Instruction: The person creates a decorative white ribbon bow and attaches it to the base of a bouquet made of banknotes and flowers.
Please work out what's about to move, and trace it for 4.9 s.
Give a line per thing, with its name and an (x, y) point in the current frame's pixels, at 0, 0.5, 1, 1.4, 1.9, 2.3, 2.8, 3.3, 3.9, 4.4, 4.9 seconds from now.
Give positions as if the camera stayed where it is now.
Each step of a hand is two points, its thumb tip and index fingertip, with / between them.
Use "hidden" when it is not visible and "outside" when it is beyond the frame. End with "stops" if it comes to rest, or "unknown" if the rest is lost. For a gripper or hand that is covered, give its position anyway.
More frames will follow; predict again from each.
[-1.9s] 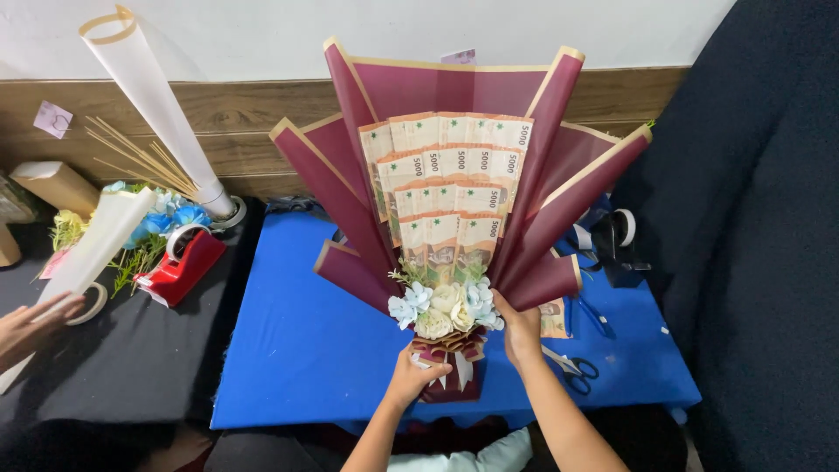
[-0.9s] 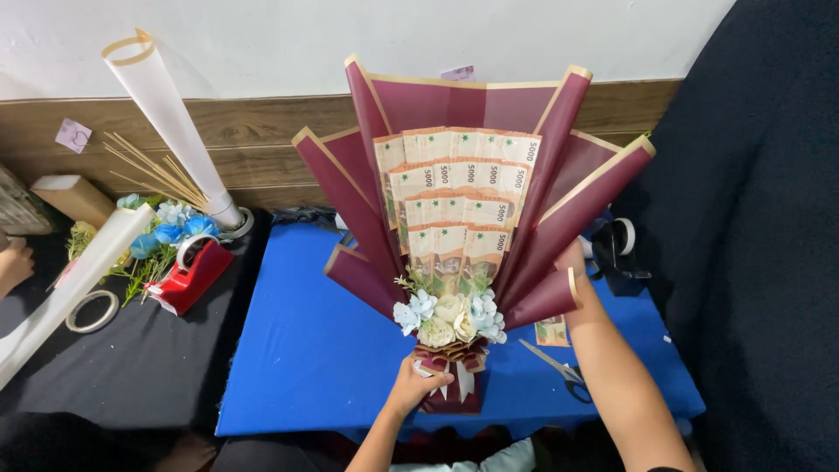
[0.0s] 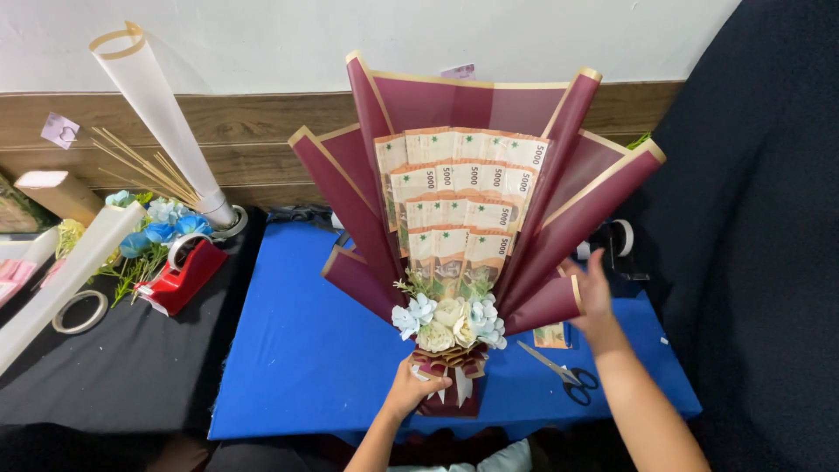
banknote and flower bouquet in maroon wrap: (455, 245) (454, 245) (405, 191) (426, 253) (429, 283) (425, 279) (426, 279) (432, 280) (431, 280) (432, 284) (438, 290)
left hand: (447, 382)/(441, 359) (448, 382)/(441, 359) (397, 336)/(377, 316) (321, 326)/(313, 308) (319, 344)/(313, 327) (319, 345)/(312, 326) (324, 346)/(314, 327) (324, 342)/(318, 324) (324, 341)/(317, 325) (324, 343)/(318, 326) (321, 348)/(319, 327)
right hand: (605, 253)/(550, 253) (549, 290)/(520, 283) (544, 330)/(513, 329) (525, 348)/(512, 342) (552, 337)/(543, 334) (648, 273)/(658, 260) (642, 265)/(641, 265) (655, 272)/(652, 267) (652, 275)/(649, 266) (650, 282)/(641, 273) (636, 297)/(654, 282)

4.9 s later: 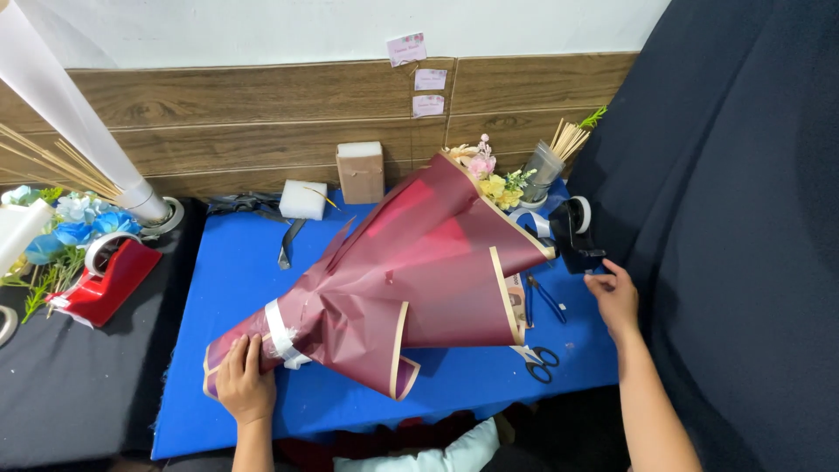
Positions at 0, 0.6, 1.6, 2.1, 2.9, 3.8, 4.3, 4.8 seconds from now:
piece of clear tape: (589, 273) (575, 245) (509, 240) (504, 252) hidden hidden hidden (502, 253)
right hand: (587, 279)/(605, 263) (587, 252)/(584, 246) (513, 249)/(505, 232) (505, 246)/(506, 247) (506, 251)/(502, 253) (501, 261)/(499, 254) (500, 256)/(497, 239) (568, 199)/(562, 199)

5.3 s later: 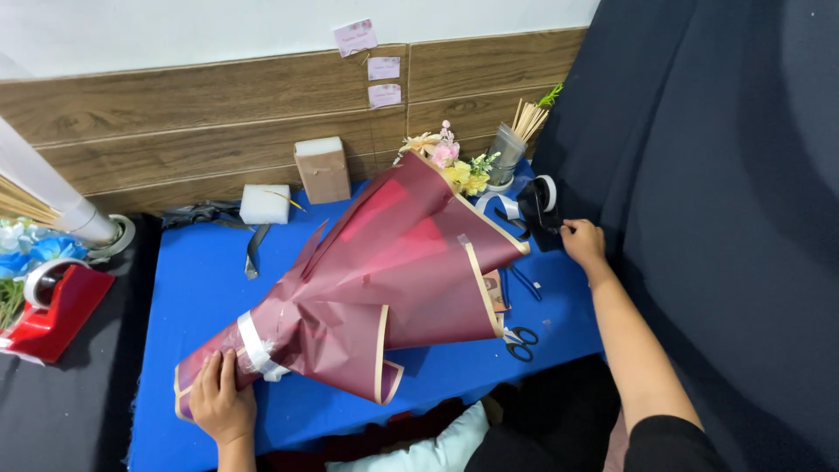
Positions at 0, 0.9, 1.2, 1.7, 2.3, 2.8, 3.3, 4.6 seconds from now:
banknote and flower bouquet in maroon wrap: (363, 288) (362, 286) (361, 285) (360, 286) (364, 292) (378, 305) (406, 345) (416, 375)
piece of clear tape: (463, 239) (459, 234) (458, 232) (458, 233) (467, 241) (498, 278) (574, 381) hidden
piece of clear tape: hidden hidden hidden hidden hidden (588, 212) (594, 193) (571, 223)
left hand: (238, 369)/(231, 350) (244, 370)/(233, 351) (243, 370)/(233, 352) (242, 371)/(231, 353) (238, 375)/(232, 353) (245, 374)/(245, 357) (246, 402)/(250, 393) (235, 435)/(242, 426)
right hand: (565, 229)/(566, 224) (568, 221)/(566, 220) (567, 228)/(573, 217) (572, 234)/(569, 226) (573, 251)/(564, 230) (591, 223)/(588, 211) (603, 207)/(595, 195) (573, 258)/(573, 223)

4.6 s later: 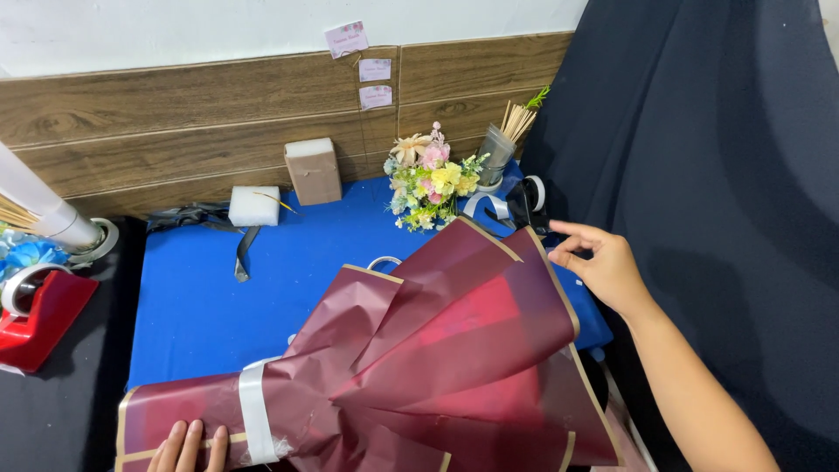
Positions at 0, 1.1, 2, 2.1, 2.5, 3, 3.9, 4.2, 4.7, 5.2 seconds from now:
banknote and flower bouquet in maroon wrap: (400, 374) (405, 380) (405, 379) (407, 379) (407, 378) (403, 379) (286, 172) (297, 170) (296, 160) (310, 163)
piece of clear tape: (551, 224) (526, 267) (517, 269) (518, 270) (520, 268) (519, 267) hidden hidden hidden hidden
left hand: (216, 437)/(223, 427) (221, 438)/(230, 429) (218, 430)/(232, 427) (218, 430)/(232, 425) (221, 428)/(232, 424) (213, 428)/(228, 423) (330, 319)/(326, 310) (337, 310)/(330, 297) (339, 298)/(327, 281) (349, 305)/(337, 287)
right hand: (552, 258)/(553, 224) (535, 260)/(524, 264) (521, 269)/(517, 264) (521, 273)/(518, 253) (526, 264)/(519, 245) (536, 256)/(526, 246) (432, 309)/(432, 304) (432, 312)/(432, 309) stops

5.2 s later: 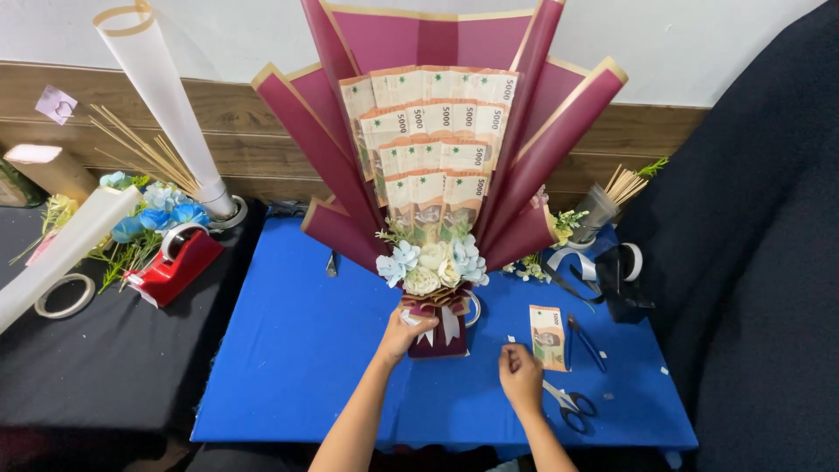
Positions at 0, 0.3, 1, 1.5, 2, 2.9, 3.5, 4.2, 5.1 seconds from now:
banknote and flower bouquet in maroon wrap: (431, 191) (440, 201) (438, 253) (442, 253) (433, 265) (406, 338) stops
left hand: (434, 322)/(425, 304) (437, 344)/(432, 325) (433, 402)/(426, 371) (432, 402)/(429, 374) (437, 413)/(419, 373) (416, 445)/(398, 433) (380, 412)/(365, 410) (390, 393)/(389, 370) (380, 394)/(377, 380)
right hand: (503, 356)/(504, 353) (499, 352)/(500, 347) (456, 396)/(454, 381) (438, 404)/(454, 381) (433, 421)/(453, 382) (439, 441)/(442, 438) (464, 382)/(465, 388) (465, 382)/(463, 386) (465, 380)/(466, 379)

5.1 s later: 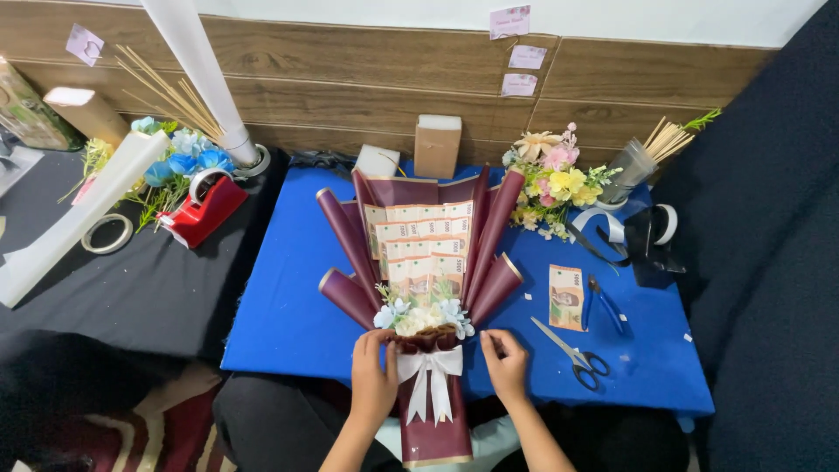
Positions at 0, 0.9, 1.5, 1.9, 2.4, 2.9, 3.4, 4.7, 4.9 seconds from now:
left hand: (394, 348)/(392, 334) (400, 355)/(400, 342) (399, 355)/(397, 343) (400, 357)/(395, 344) (403, 356)/(402, 349) (399, 358)/(398, 347) (391, 353)/(389, 340) (402, 352)/(403, 350) (395, 350)/(397, 345)
right hand: (482, 337)/(483, 336) (458, 351)/(461, 345) (461, 352)/(464, 349) (462, 352)/(466, 350) (466, 354)/(470, 352) (467, 355)/(473, 358) (467, 351)/(476, 343) (463, 349)/(463, 338) (469, 345)/(469, 341)

